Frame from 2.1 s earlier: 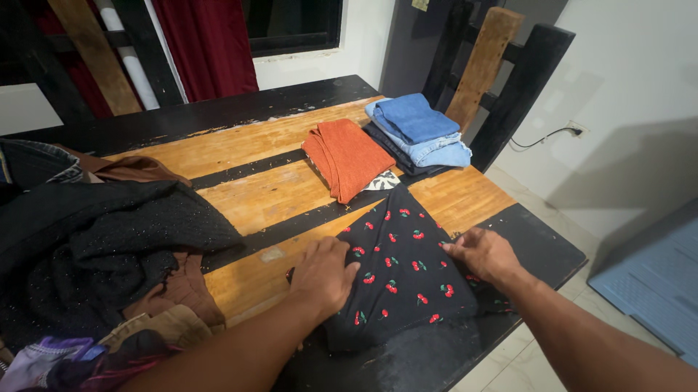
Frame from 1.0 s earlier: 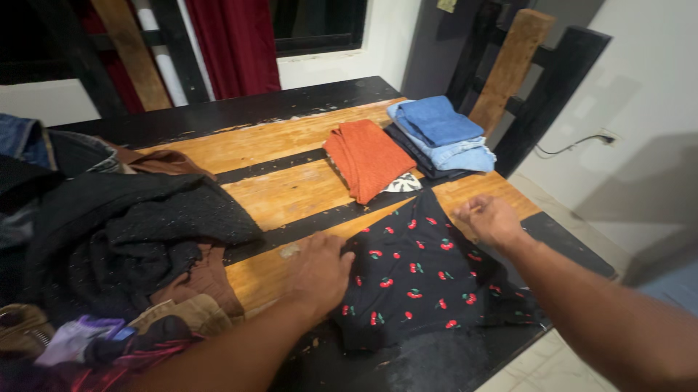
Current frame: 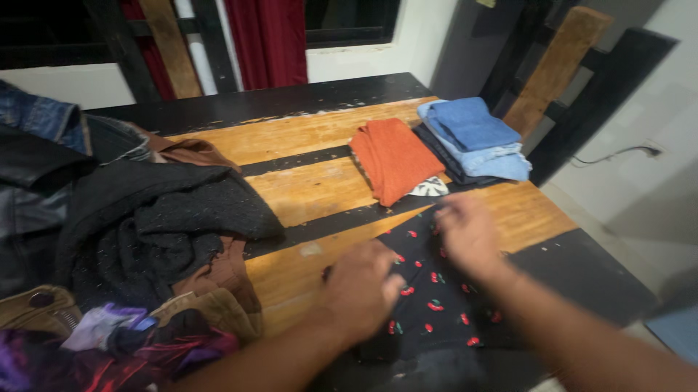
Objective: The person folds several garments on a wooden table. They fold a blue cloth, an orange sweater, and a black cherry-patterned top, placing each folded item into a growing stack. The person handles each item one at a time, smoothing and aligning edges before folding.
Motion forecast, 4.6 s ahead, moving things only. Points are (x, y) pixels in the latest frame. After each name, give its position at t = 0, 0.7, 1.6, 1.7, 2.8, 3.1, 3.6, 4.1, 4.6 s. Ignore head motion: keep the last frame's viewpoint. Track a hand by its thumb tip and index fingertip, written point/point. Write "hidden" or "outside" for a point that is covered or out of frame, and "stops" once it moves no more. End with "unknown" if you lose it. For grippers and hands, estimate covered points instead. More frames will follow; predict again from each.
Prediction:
black cherry-patterned top: (425, 289) (435, 292) (442, 284) (443, 282) (370, 285) (383, 284) (430, 309) (420, 320) (394, 313)
left hand: (402, 286)/(390, 257) (404, 338)/(361, 263) (399, 299)/(385, 307) (390, 295)/(372, 300) (317, 329)/(304, 281) (341, 308)/(326, 250) (415, 307)/(398, 228) (381, 284)/(338, 271) (312, 323)/(278, 258)
right hand: (444, 215)/(447, 202) (485, 293)/(509, 260) (429, 348)/(437, 303) (430, 347)/(439, 302) (363, 311)/(366, 271) (367, 292)/(377, 258) (431, 277)/(420, 253) (434, 267)/(413, 264) outside/(500, 367)

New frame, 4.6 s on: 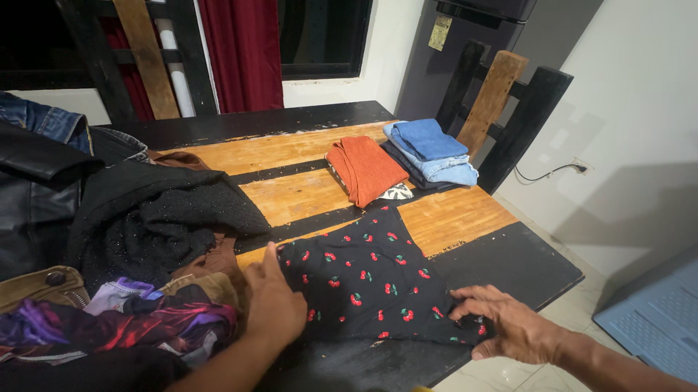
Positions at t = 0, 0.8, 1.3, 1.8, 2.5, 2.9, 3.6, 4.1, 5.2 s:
black cherry-patterned top: (365, 283) (354, 274) (346, 270) (345, 269) (349, 264) (346, 268) (333, 268) (348, 239) (370, 240)
left hand: (296, 297)/(264, 242) (352, 351)/(353, 309) (321, 335)/(321, 323) (323, 322)/(311, 321) (307, 302)/(295, 280) (299, 292)/(260, 280) (285, 277)/(262, 273) (365, 257)/(344, 232) (379, 281)/(371, 248)
right hand: (477, 361)/(454, 321) (449, 259)/(447, 260) (426, 241)/(415, 244) (416, 243)/(419, 248) (419, 233)/(437, 228) (373, 294)/(380, 261) (377, 277)/(387, 246) (364, 224)/(348, 234) (381, 257)/(371, 240)

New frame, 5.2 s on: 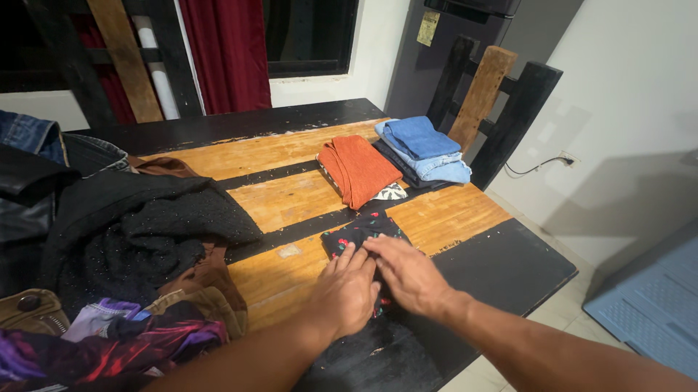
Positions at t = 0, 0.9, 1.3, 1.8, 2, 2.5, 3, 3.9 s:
black cherry-patterned top: (369, 245) (386, 271) (386, 265) (373, 264) (371, 264) (377, 233) (381, 150) (363, 150)
left hand: (379, 288)/(371, 253) (390, 231)/(379, 221) (372, 226)/(357, 208) (335, 256)/(318, 250) (343, 262)/(336, 275) (356, 226)/(362, 219) (364, 155)/(352, 142) (371, 156)/(353, 127)
right hand: (381, 262)/(370, 245) (412, 269)/(445, 270) (412, 262)/(432, 278) (403, 261)/(401, 259) (399, 257)/(397, 256) (402, 222)/(396, 219) (406, 139)/(396, 144) (370, 144)/(361, 126)

